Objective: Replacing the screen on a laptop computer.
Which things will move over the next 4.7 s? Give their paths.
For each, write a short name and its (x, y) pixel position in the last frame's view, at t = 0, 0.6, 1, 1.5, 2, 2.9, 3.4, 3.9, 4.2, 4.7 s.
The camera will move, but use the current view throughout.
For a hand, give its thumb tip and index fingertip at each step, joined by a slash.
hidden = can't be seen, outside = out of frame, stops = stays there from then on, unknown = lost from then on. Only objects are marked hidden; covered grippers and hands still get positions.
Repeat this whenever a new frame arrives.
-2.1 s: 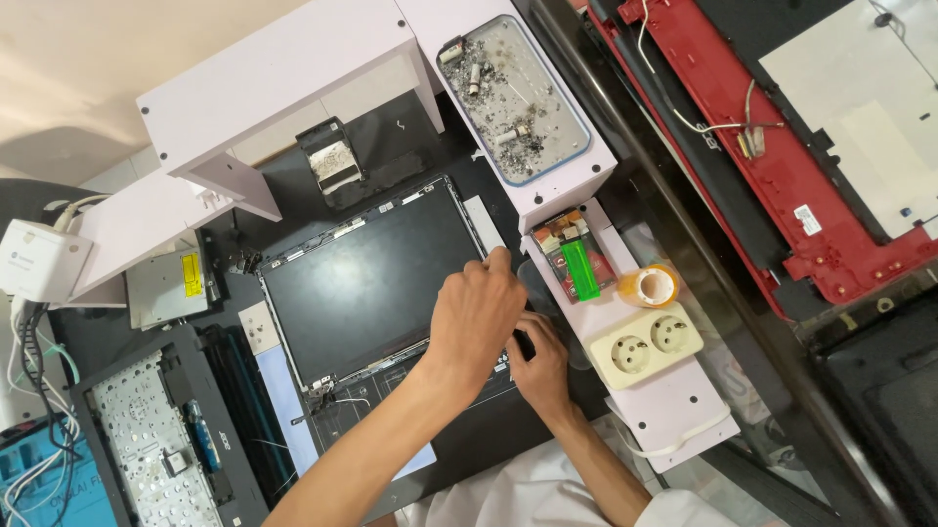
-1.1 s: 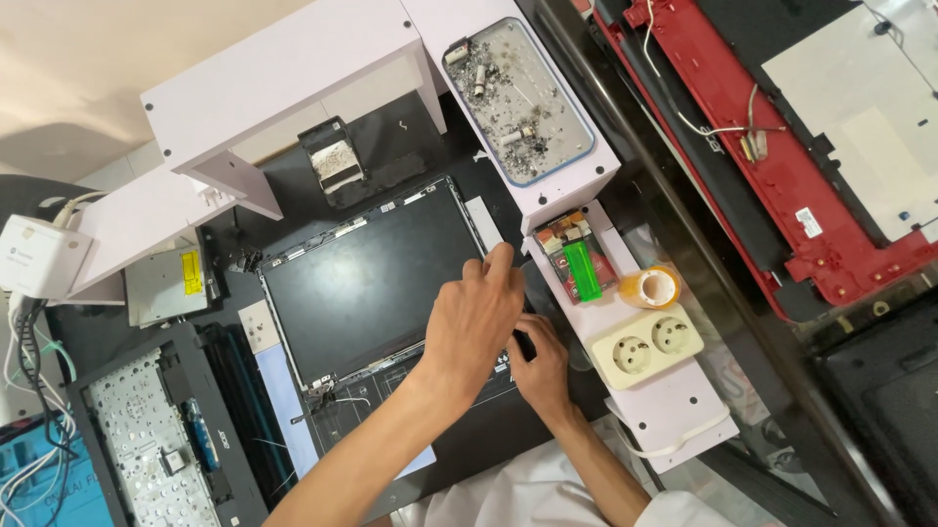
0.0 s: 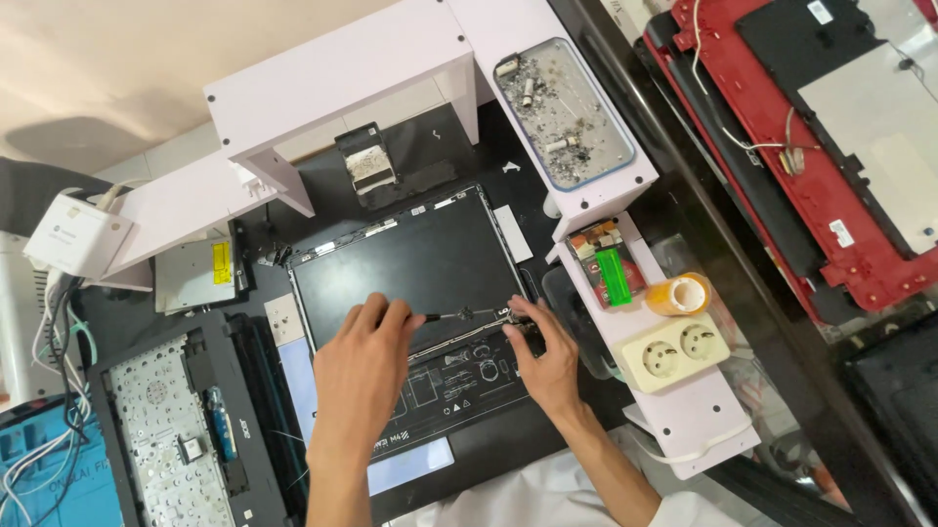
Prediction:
laptop screen assembly with hinges: (407, 280) (407, 280) (407, 280) (407, 280) (407, 280) (402, 289) (406, 289) (401, 290) (406, 295) (412, 300)
black-handled screwdriver: (447, 316) (259, 414) (258, 435) (266, 415) (313, 410) hidden hidden hidden hidden hidden
left hand: (418, 316)/(400, 325) (204, 449)/(206, 452) (202, 486)/(206, 489) (242, 467)/(253, 473) (302, 453)/(303, 462) (311, 396)/(291, 387) (325, 346)/(291, 337) (326, 327)/(297, 319) (313, 346)/(287, 341) (299, 344)/(289, 340)
right hand: (508, 326)/(516, 298) (320, 331)/(315, 322) (274, 331)/(266, 325) (288, 352)/(285, 339) (389, 398)/(383, 384) (492, 311)/(511, 269) (503, 294)/(520, 257) (501, 291)/(503, 265) (506, 295)/(508, 270) (521, 292)/(516, 273)

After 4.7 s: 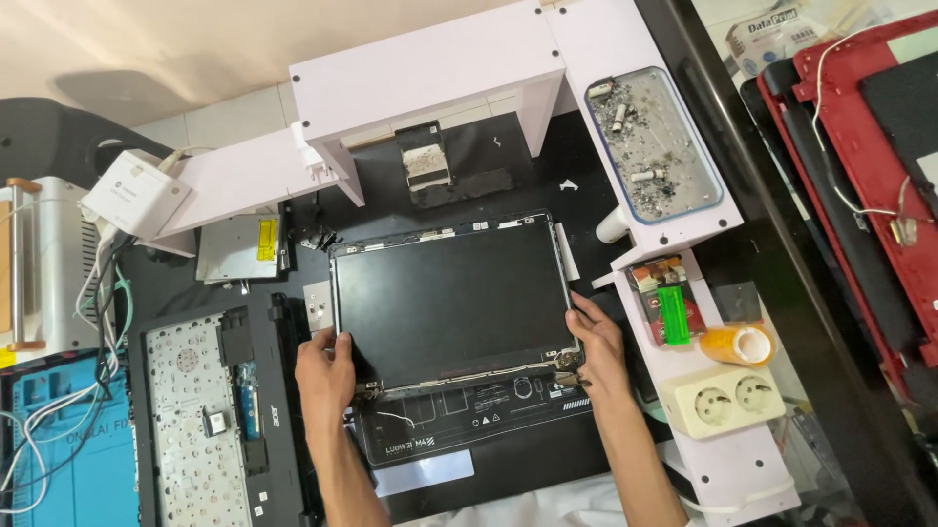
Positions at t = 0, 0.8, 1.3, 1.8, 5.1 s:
laptop screen assembly with hinges: (451, 305) (395, 341) (256, 392) (215, 424) (271, 445)
black Acer laptop chassis with bezel: (213, 417) (213, 417) (213, 417) (213, 417) (266, 439)
left hand: (342, 334)/(330, 328) (289, 437)/(291, 430) outside outside unknown
right hand: (567, 313)/(564, 293) (546, 300)/(515, 263) (356, 242)/(328, 253) (235, 293)/(219, 280) (335, 343)/(333, 324)

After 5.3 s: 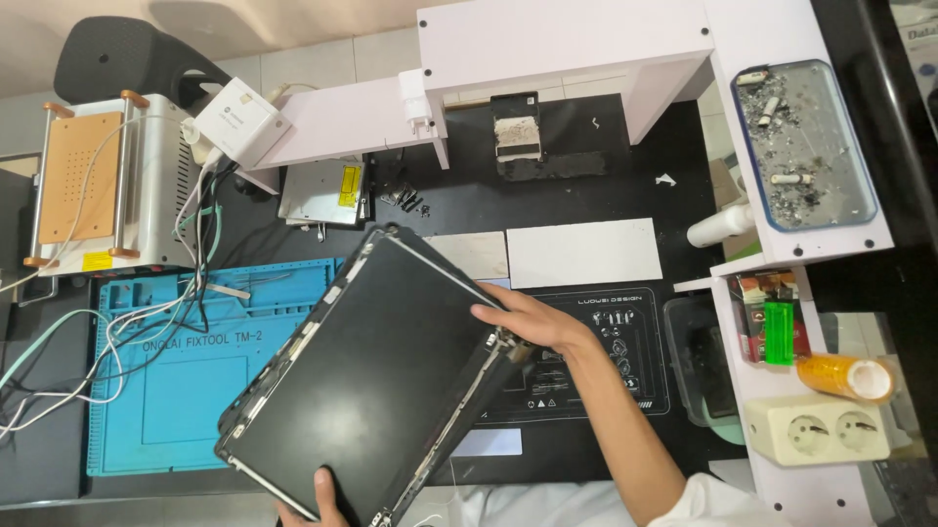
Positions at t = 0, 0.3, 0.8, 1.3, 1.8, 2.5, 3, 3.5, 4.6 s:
laptop screen assembly with hinges: (369, 381) (439, 349) (521, 282) (533, 271) (532, 266) (530, 256) (528, 255) (530, 256) (542, 235)
black Acer laptop chassis with bezel: (372, 375) (448, 354) (531, 282) (546, 267) (545, 264) (545, 253) (546, 250) (553, 252) (586, 232)
left hand: (326, 465)/(289, 454) (372, 402)/(345, 386) (437, 307)/(417, 290) (447, 286)/(425, 267) (440, 279)/(406, 268) (431, 279)/(403, 270) (429, 278)/(401, 268) (435, 277)/(406, 263) (449, 269)/(438, 273)
right hand: (474, 309)/(466, 285) (563, 309)/(560, 290) (633, 292)/(632, 279) (640, 290)/(644, 274) (637, 286)/(638, 272) (635, 276)/(644, 255) (631, 276)/(645, 250) (633, 269)/(650, 242) (630, 265)/(670, 225)

